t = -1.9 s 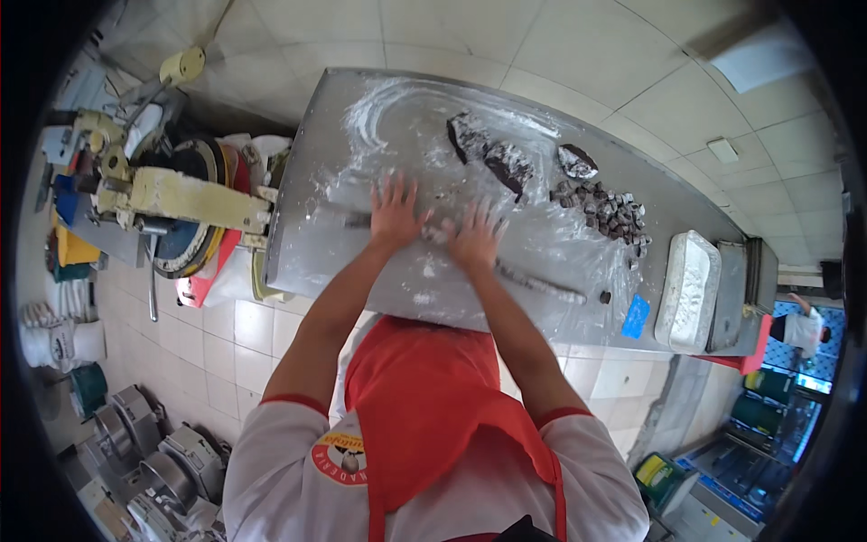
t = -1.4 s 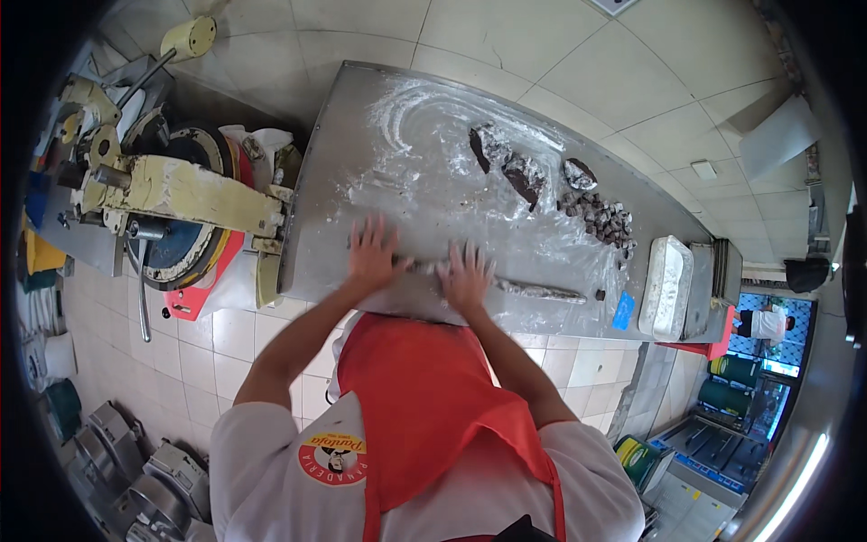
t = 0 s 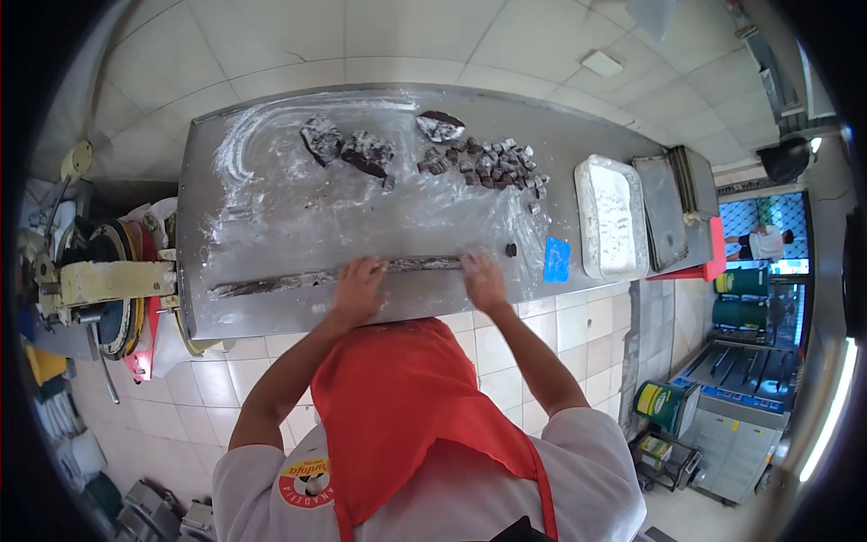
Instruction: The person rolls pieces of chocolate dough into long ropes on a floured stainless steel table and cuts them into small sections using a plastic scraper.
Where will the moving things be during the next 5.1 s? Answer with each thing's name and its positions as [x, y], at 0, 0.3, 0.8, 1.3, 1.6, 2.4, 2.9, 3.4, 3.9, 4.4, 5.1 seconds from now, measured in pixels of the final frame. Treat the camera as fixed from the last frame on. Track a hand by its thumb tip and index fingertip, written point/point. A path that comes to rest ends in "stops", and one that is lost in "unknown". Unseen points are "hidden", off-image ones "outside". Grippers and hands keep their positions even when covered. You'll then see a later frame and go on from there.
long chocolate dough rope: [363, 268] [383, 256] [363, 285] [344, 283] [320, 281] [298, 282] [314, 282] [325, 280] [343, 278] [354, 279] [373, 278]
blue plastic scraper: [557, 260] [557, 260] [552, 249] [395, 211] [294, 211] [225, 297] [231, 299] [236, 293] [255, 289] [266, 293] [283, 291]
left hand: [387, 295]/[387, 265] [421, 260]/[416, 228] [310, 302]/[308, 282] [220, 309]/[215, 290] [226, 301]/[221, 288] [230, 297]/[228, 286] [241, 297]/[239, 281] [248, 296]/[247, 275] [258, 300]/[259, 281] [269, 303]/[268, 284] [285, 308]/[287, 293]
right hand: [461, 275]/[460, 255] [448, 238]/[460, 215] [533, 261]/[563, 253] [400, 220]/[409, 219] [309, 224]/[319, 211] [241, 312]/[252, 289] [246, 315]/[260, 292] [250, 312]/[264, 294] [266, 309]/[282, 291] [278, 312]/[291, 300] [294, 309]/[309, 294]

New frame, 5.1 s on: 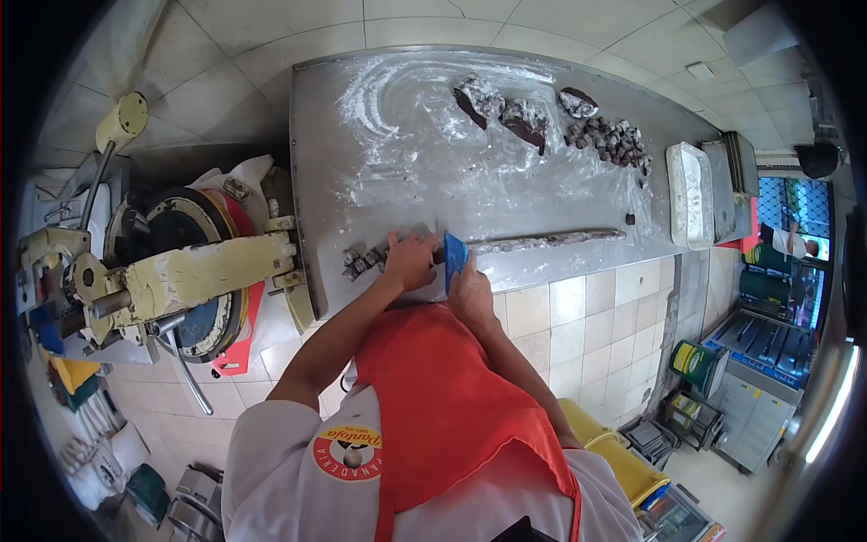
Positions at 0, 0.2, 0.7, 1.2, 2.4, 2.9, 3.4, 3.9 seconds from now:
long chocolate dough rope: [531, 241] [534, 241] [540, 240] [547, 239] [557, 238] [566, 236] [570, 236] [575, 235]
blue plastic scraper: [454, 257] [452, 257] [458, 255] [479, 253] [502, 251] [516, 248] [523, 244] [529, 244]
left hand: [432, 274]/[432, 257] [437, 265]/[437, 247] [445, 253]/[447, 235] [456, 273]/[457, 251] [478, 266]/[478, 247] [495, 254]/[494, 240] [503, 257]/[501, 239] [515, 252]/[515, 233]
right hand: [456, 275]/[467, 258] [456, 277]/[467, 258] [465, 274]/[475, 257] [482, 271]/[492, 256] [503, 266]/[513, 253] [520, 266]/[525, 254] [528, 264]/[534, 251] [535, 260]/[540, 251]

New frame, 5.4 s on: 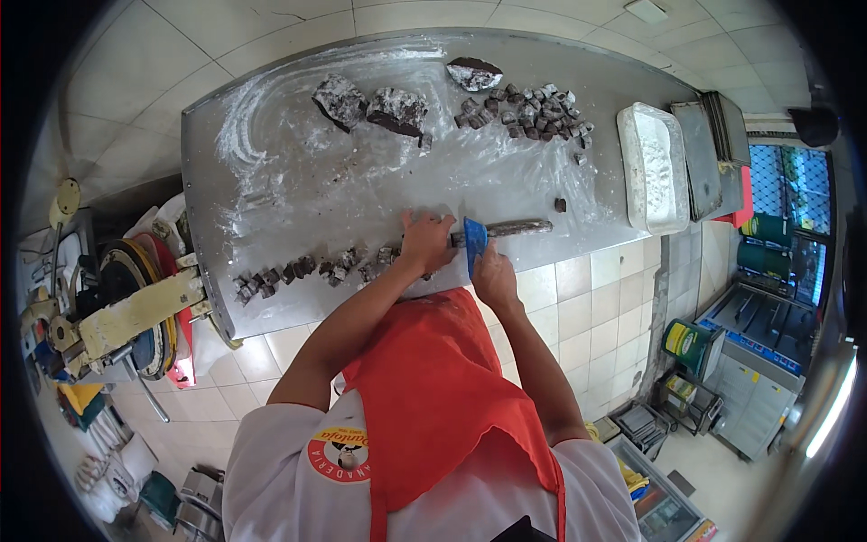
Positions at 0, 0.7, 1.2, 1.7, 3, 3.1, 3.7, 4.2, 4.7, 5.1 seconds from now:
long chocolate dough rope: [503, 229] [511, 229] [515, 227] [521, 227] hidden hidden hidden hidden hidden hidden
blue plastic scraper: [474, 243] [472, 239] [486, 241] [506, 236] [527, 233] [538, 233] [573, 231] [580, 218] stops
bunch of small chocolate dough pieces: [316, 270] [316, 270] [316, 270] [316, 270] [316, 270] [316, 270] [316, 270] [405, 249] [337, 266] [311, 269]
left hand: [451, 248]/[450, 233] [463, 241]/[462, 222] [475, 240]/[470, 221] [485, 236]/[481, 217] [514, 234]/[513, 218] [525, 242]/[523, 225] [533, 232]/[537, 213] [432, 216]/[430, 224] [489, 191]/[455, 167] [236, 323]/[208, 299]
right hand: [479, 261]/[486, 245] [482, 256]/[489, 244] [497, 254]/[501, 239] [514, 248]/[518, 235] [534, 249]/[542, 234] [544, 252]/[550, 239] [578, 237]/[584, 231] [576, 237]/[598, 221] [507, 187]/[503, 175] [368, 313]/[356, 303]

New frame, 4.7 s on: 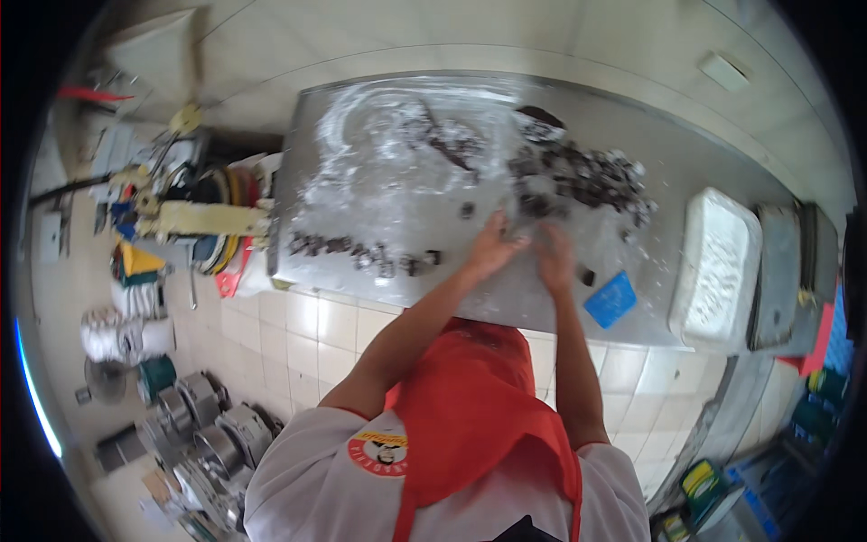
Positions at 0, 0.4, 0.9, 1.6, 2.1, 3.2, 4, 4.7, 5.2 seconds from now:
floured chocolate dough portion: [458, 146] [458, 146] [458, 146] [458, 146] [461, 145] [355, 244] [306, 277] [436, 224] [421, 281]
bunch of small chocolate dough pieces: [366, 253] [355, 251] [470, 198] [545, 203] [522, 198] stops
left hand: [523, 240]/[503, 209] [285, 267]/[273, 239] [459, 234]/[453, 193] [522, 228]/[530, 189] [450, 166]/[472, 134] [331, 223]/[362, 219] [301, 252]/[316, 257] [449, 190]/[422, 160] [422, 292]/[414, 249]
right hand: [542, 241]/[542, 229] [378, 304]/[376, 293] [496, 237]/[503, 217] [562, 245]/[569, 237] [582, 255]/[582, 248] [559, 280]/[560, 261] [400, 258]/[410, 230] [454, 269]/[468, 245] [439, 292]/[441, 259]

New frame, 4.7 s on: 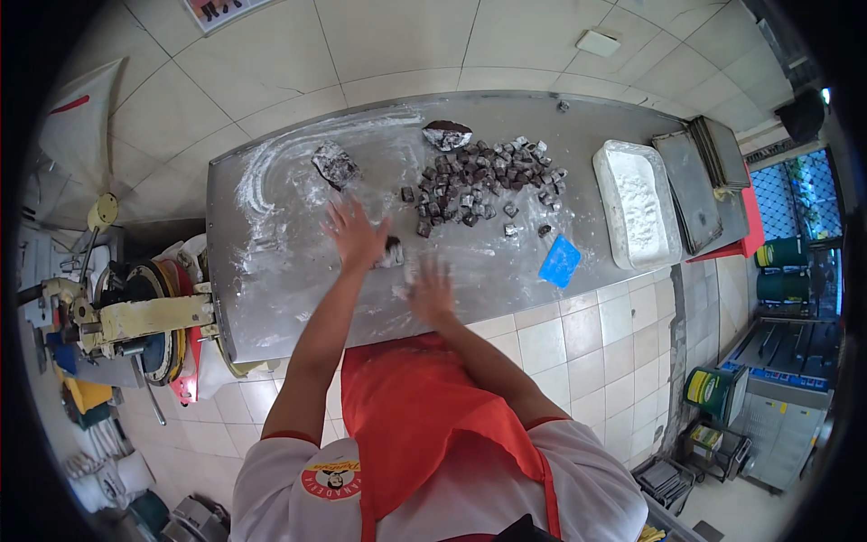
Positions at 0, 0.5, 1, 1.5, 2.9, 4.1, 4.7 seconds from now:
floured chocolate dough portion: [385, 252] [389, 309] [390, 296] [389, 274] [418, 298] [416, 291] [351, 313]
left hand: [387, 217]/[354, 197] [392, 321]/[373, 282] [416, 326]/[399, 295] [396, 285]/[374, 252] [400, 287]/[379, 260] [402, 303]/[406, 280] [381, 316]/[370, 290]
right hand: [410, 292]/[415, 266] [407, 316]/[399, 284] [408, 325]/[405, 298] [401, 283]/[398, 251] [442, 306]/[444, 271] [458, 301]/[447, 276] [402, 252]/[403, 232]

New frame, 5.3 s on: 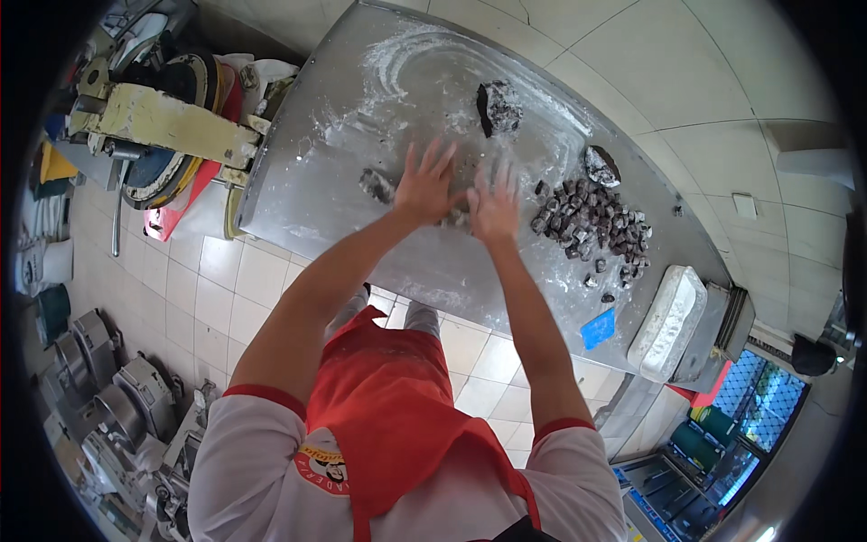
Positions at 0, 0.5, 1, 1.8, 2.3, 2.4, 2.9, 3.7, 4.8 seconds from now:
floured chocolate dough portion: [440, 209] [405, 257] [408, 244] [401, 243] [412, 202] [408, 221] [418, 255] [438, 260] [448, 268]
left hand: [464, 190]/[452, 154] [397, 260]/[392, 222] [376, 245]/[350, 205] [355, 260]/[347, 223] [374, 163]/[358, 128] [361, 212]/[354, 174] [431, 288]/[444, 263] [472, 319]/[490, 295] [473, 302]/[490, 282]
right hand: [474, 185]/[495, 158] [410, 271]/[431, 245] [454, 269]/[483, 250] [440, 283]/[458, 258] [407, 181]/[437, 160] [389, 217]/[414, 193] [509, 312]/[515, 291] [493, 306]/[515, 289] [507, 315]/[518, 292]

